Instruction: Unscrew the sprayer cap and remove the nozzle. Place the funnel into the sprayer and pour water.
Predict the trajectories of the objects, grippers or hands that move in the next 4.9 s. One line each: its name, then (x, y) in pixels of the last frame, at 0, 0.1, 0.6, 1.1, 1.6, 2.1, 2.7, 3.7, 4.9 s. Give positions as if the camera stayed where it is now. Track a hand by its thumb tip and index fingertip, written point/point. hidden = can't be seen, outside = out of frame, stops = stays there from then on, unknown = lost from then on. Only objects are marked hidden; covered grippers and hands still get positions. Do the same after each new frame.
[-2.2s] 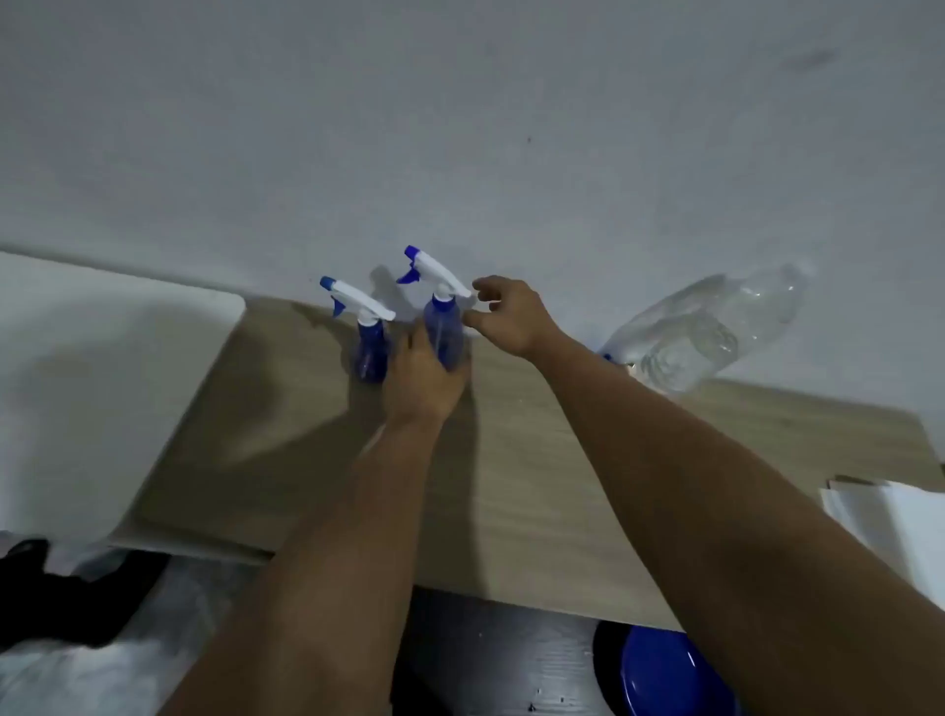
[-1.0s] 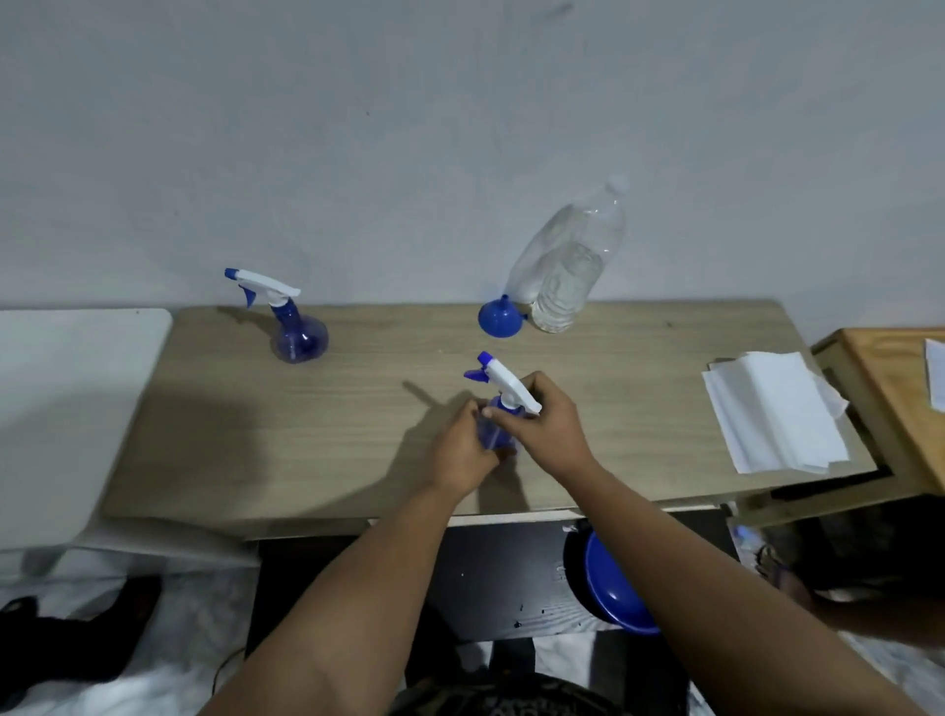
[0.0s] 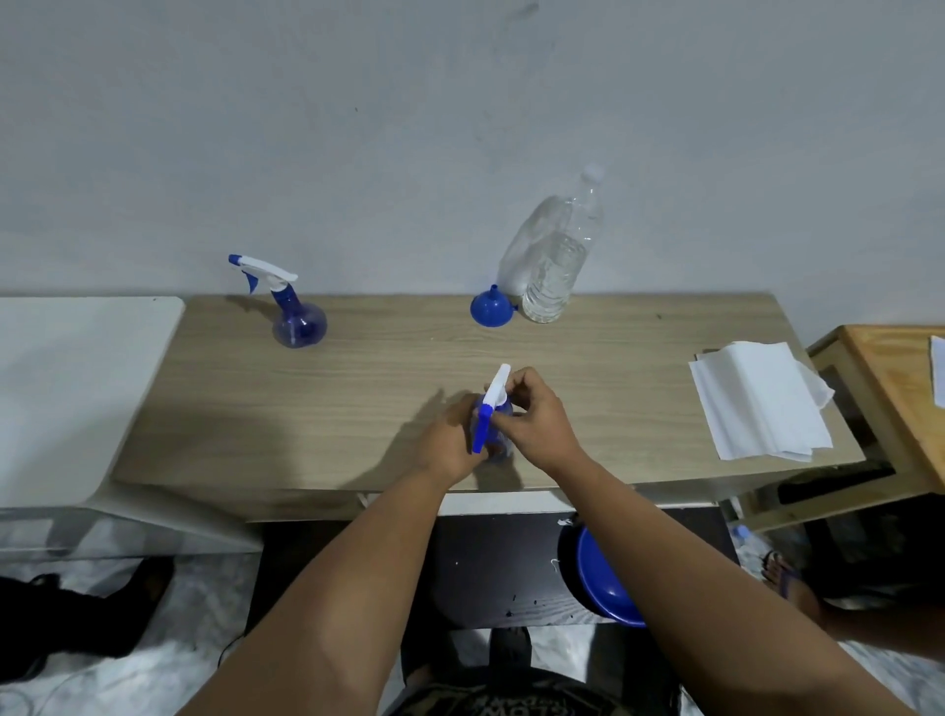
translucent blue conical spray bottle: (495, 434) (488, 431) (491, 429) (497, 427) (496, 422) (480, 385) (469, 343) (487, 382) (480, 393)
white and blue trigger nozzle with tube: (492, 402) (497, 403) (504, 403) (573, 266) (549, 418) stops
blue plastic funnel: (492, 307) (492, 307) (492, 307) (492, 307) (492, 307) (492, 307) (476, 306) (484, 304) (487, 340)
left hand: (493, 444)/(493, 416) (500, 441)/(495, 416) (497, 449)/(497, 415) (503, 456)/(492, 411) (500, 448)/(488, 405) (490, 418)/(477, 376) (476, 373)/(461, 344) (496, 414)/(482, 379) (468, 423)/(463, 390)
right hand: (486, 416)/(501, 396) (491, 418)/(495, 395) (491, 414)/(497, 399) (553, 283)/(555, 265) (558, 431)/(565, 442) (547, 372)/(557, 362) (490, 323)/(487, 299) (476, 331)/(505, 289) (487, 354)/(525, 289)

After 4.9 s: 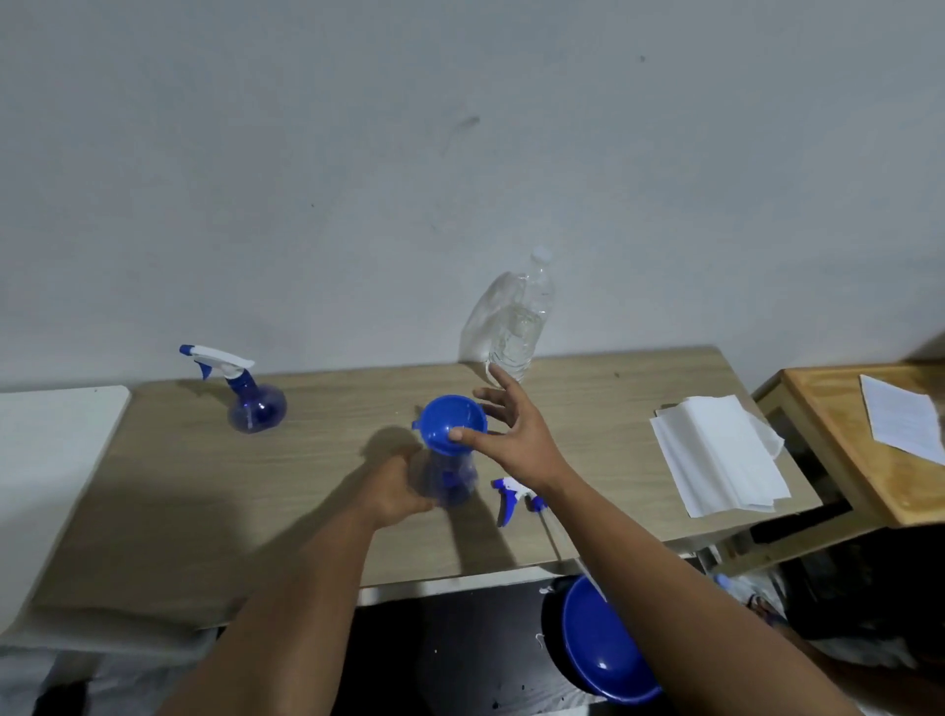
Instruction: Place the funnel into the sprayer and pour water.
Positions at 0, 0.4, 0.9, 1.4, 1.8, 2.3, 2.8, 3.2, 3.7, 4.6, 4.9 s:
large clear plastic water bottle: (523, 320) (523, 320) (531, 327) (572, 375) (580, 407) (584, 409) (584, 411) (585, 413) (585, 413) (584, 405) (585, 403)
small white bottle cap: (542, 255) (542, 255) (555, 267) (600, 297) (618, 342) (622, 348) (615, 346) (619, 344) (616, 342) (617, 468) (606, 479)
left hand: (438, 506)/(432, 469) (489, 327)/(458, 296) (559, 320)/(527, 283) (615, 363)/(572, 313) (630, 404)/(583, 354) (633, 405)/(586, 359) stops
right hand: (453, 438)/(487, 368) (537, 265)/(563, 246) (542, 276)/(550, 274) (589, 306)/(595, 301) (596, 345)/(610, 333) (609, 352)/(615, 348) (607, 352)/(614, 339) (606, 355)/(620, 345) (608, 360)/(609, 338) (613, 475)/(613, 461) (590, 470)/(623, 432)

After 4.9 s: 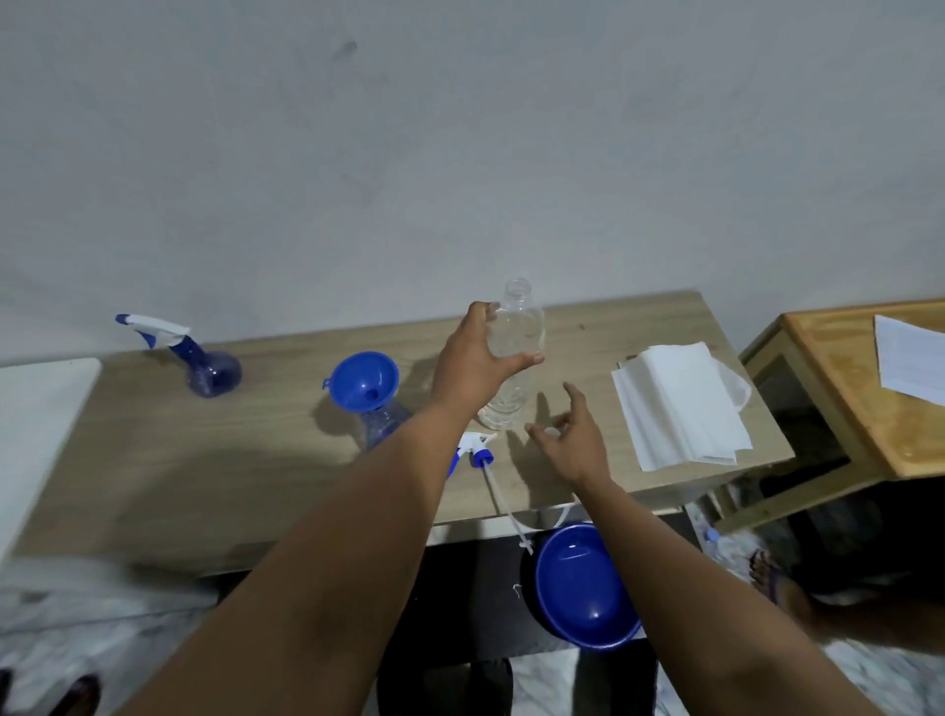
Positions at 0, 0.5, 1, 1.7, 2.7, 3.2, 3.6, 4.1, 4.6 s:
blue plastic funnel: (363, 382) (363, 382) (363, 382) (350, 389) stops
large clear plastic water bottle: (511, 356) (501, 358) (497, 335) (433, 437) (466, 476) (472, 474) stops
left hand: (545, 357)/(498, 314) (498, 346)/(466, 284) (382, 299)/(378, 269) (370, 438)/(340, 362) (361, 427)/(350, 377) (361, 427)/(349, 380) (359, 430)/(350, 378) (359, 426)/(349, 372) (358, 429)/(351, 379)
right hand: (524, 425)/(565, 385) (476, 362)/(510, 329) (468, 320)/(511, 281) (398, 398)/(425, 345) (415, 457)/(434, 398) (416, 456)/(443, 380) (414, 463)/(444, 389) stops

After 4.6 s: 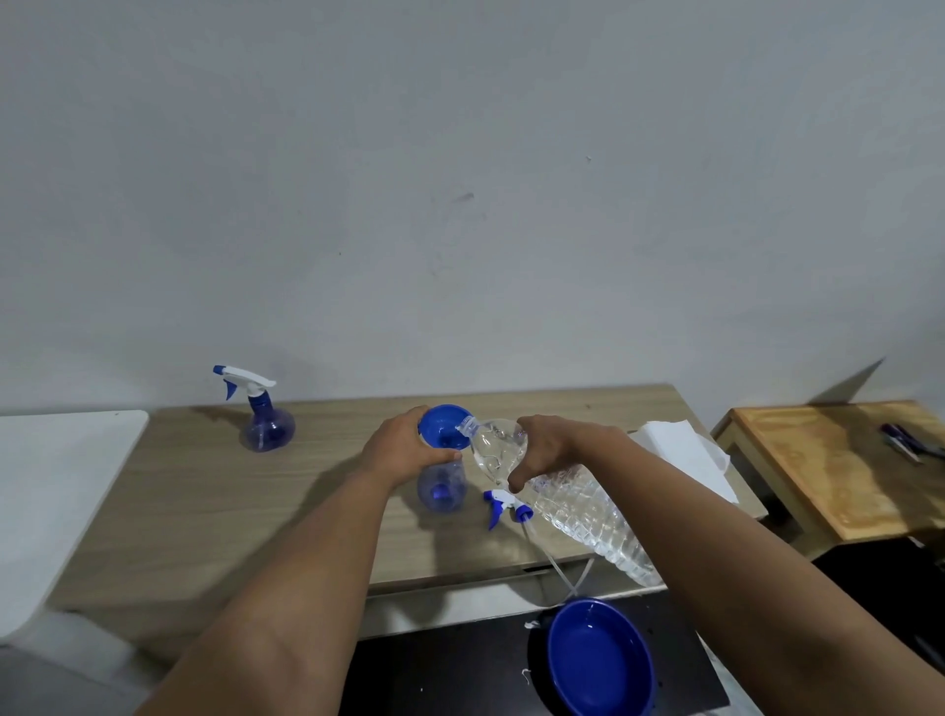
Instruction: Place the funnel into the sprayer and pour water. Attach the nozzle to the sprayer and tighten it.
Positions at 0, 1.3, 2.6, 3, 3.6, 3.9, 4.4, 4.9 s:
blue plastic funnel: (444, 427) (448, 425) (448, 425) (441, 416) (436, 413) (474, 380) (472, 419) (472, 433)
large clear plastic water bottle: (561, 495) (550, 376) (547, 388) stops
left hand: (462, 459)/(447, 422) (465, 456)/(445, 410) (459, 470)/(412, 411) (464, 468)/(437, 447) (452, 469)/(442, 453) (457, 467)/(452, 448) stops
right hand: (509, 485)/(519, 434) (529, 369)/(562, 342) (524, 451)/(535, 438) (424, 439)/(446, 390) (441, 448)/(448, 420) (474, 408)/(486, 378) (457, 459)/(480, 441) (512, 481)/(524, 478)

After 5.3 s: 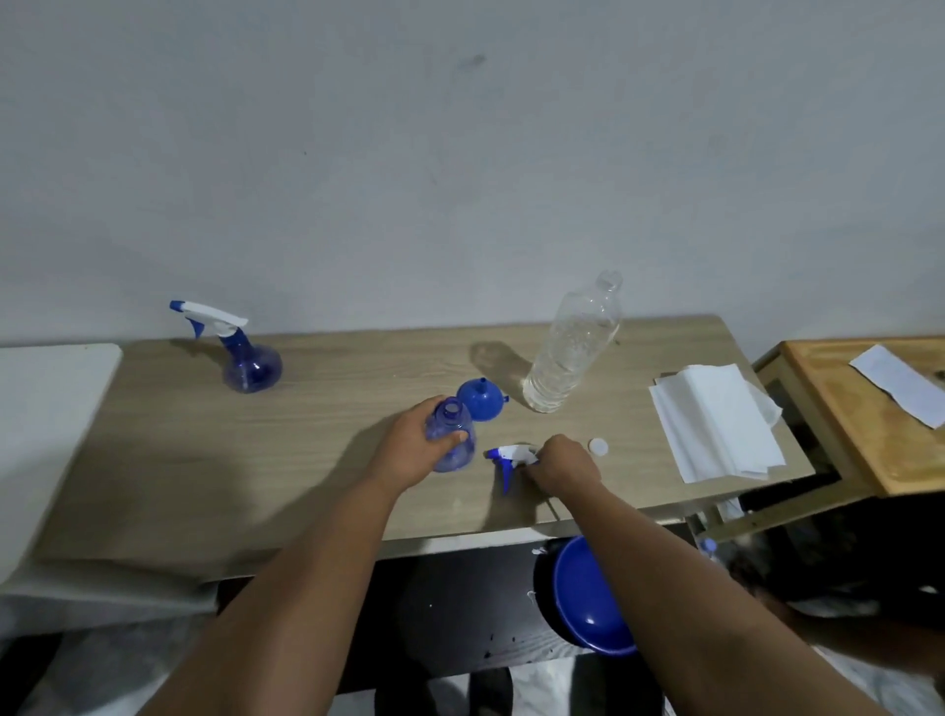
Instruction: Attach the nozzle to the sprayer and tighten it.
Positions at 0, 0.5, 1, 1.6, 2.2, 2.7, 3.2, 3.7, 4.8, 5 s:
white and blue trigger nozzle with tube: (514, 458) (501, 281) (464, 350) (449, 410) (449, 411) (451, 411) (448, 412) (449, 412) (378, 339) (384, 356)
left hand: (457, 442)/(455, 411) (462, 441)/(455, 407) (464, 438)/(453, 408) (450, 441)/(460, 411) (444, 434)/(459, 409) (447, 442)/(457, 415) (448, 446)/(455, 421) (454, 446)/(451, 420) (468, 450)/(407, 385) (458, 461)/(411, 396)
right hand: (531, 464)/(545, 467) (499, 298)/(500, 295) (463, 352)/(461, 342) (451, 422)/(459, 410) (463, 432)/(462, 408) (458, 428)/(450, 397) (462, 426)/(452, 409) (457, 426)/(454, 421) (382, 390)/(431, 364) (355, 416)/(372, 356)

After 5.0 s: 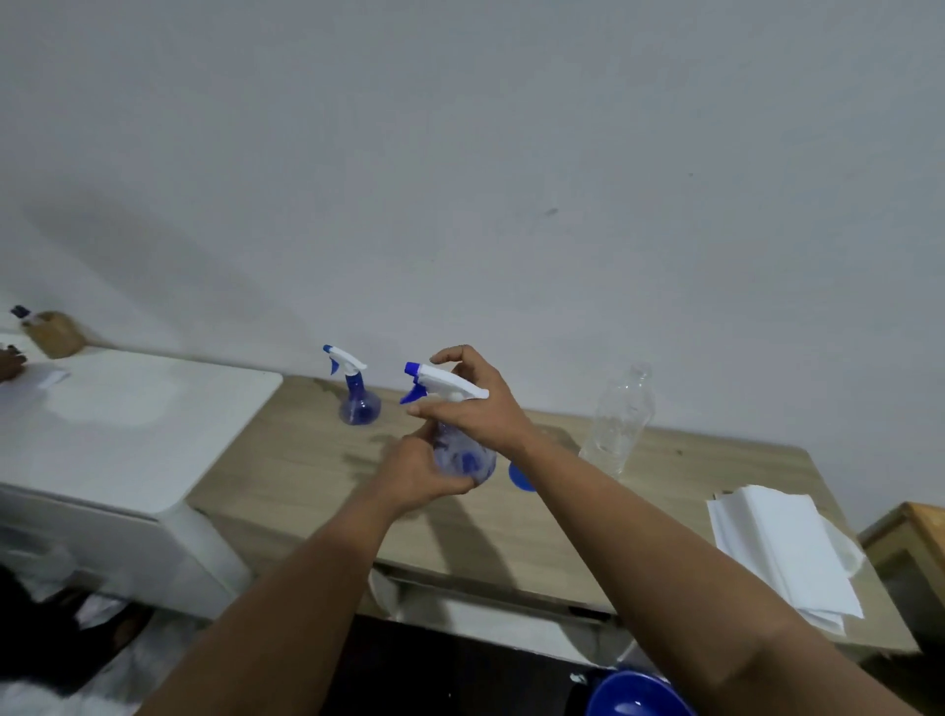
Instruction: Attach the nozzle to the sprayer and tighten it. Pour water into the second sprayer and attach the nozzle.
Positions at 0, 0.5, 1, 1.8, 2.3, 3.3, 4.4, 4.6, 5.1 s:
translucent blue conical spray bottle: (464, 449) (435, 501) (420, 602) (408, 609) (412, 608) (419, 444) (411, 399) stops
white and blue trigger nozzle with tube: (444, 382) (414, 423) (387, 499) (381, 498) (382, 492) (404, 371) (407, 358) stops
left hand: (483, 479)/(461, 426) (394, 494)/(374, 439) (342, 495)/(327, 460) (338, 484)/(329, 451) (336, 482)/(327, 448) (413, 458)/(402, 415) (415, 417)/(404, 400) (395, 422)/(388, 407) (347, 411)/(340, 401)
right hand: (412, 406)/(434, 373) (400, 430)/(391, 429) (383, 514)/(384, 518) (373, 511)/(386, 522) (371, 512)/(388, 518) (390, 384)/(399, 387) (409, 387)/(416, 371) (413, 392)/(430, 379) (337, 385)/(357, 374)

